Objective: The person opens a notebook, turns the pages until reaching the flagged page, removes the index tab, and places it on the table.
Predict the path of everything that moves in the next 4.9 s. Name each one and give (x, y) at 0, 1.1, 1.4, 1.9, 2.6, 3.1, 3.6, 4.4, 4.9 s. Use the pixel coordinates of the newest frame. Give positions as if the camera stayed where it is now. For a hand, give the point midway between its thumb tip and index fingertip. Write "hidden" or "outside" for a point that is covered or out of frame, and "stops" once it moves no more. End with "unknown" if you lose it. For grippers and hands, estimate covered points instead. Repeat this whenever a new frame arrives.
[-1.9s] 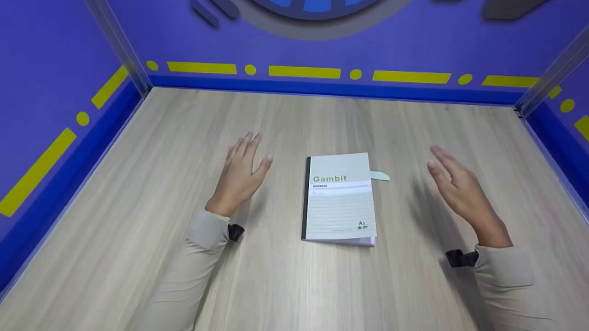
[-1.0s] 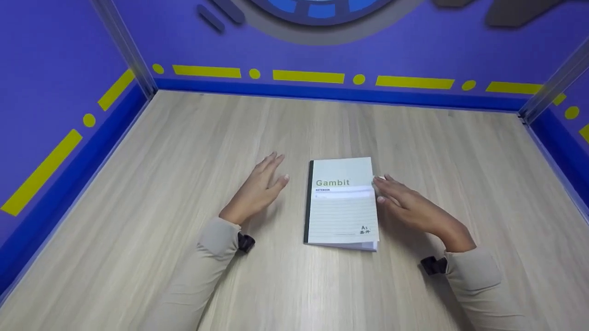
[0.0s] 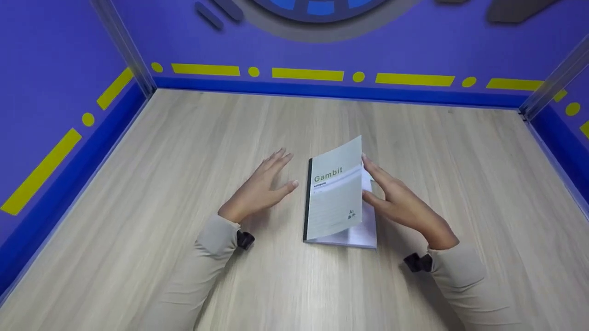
Gambit notebook: (339, 198) (327, 195) (320, 195) (312, 195) (319, 198) (323, 199) stops
left hand: (298, 171) (297, 163) (287, 170) (278, 182) (279, 204) (283, 210) stops
right hand: (367, 178) (313, 204) (320, 207) (343, 219) (357, 222) (364, 222) (372, 220) (378, 220) (378, 219)

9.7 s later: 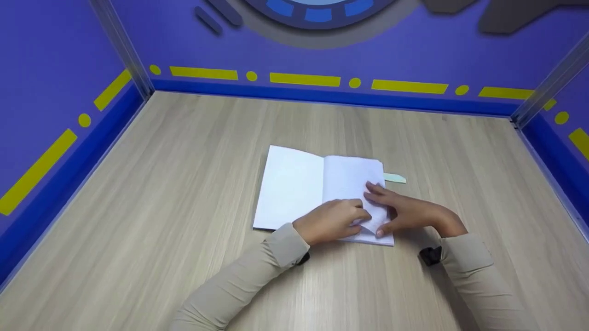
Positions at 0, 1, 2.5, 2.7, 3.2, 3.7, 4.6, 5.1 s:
left hand: (366, 228) (358, 192) (306, 180) (303, 180) (293, 184) (286, 204) (283, 211) (283, 211)
right hand: (374, 215) (381, 200) (375, 215) stops

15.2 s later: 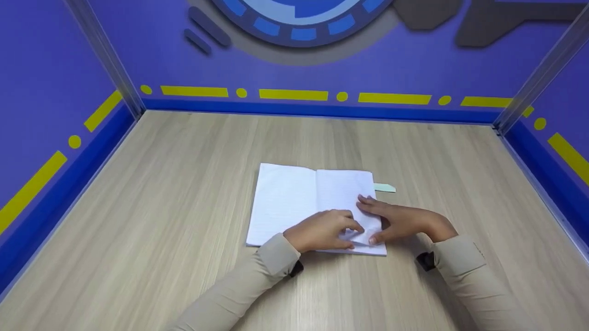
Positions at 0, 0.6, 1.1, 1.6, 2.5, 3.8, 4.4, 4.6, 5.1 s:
left hand: (360, 242) (359, 237) (358, 220) (347, 197) (315, 192) (278, 224) unknown
right hand: (367, 224) (369, 225) (377, 210) (376, 210) (370, 218) (368, 228) (369, 229) unknown

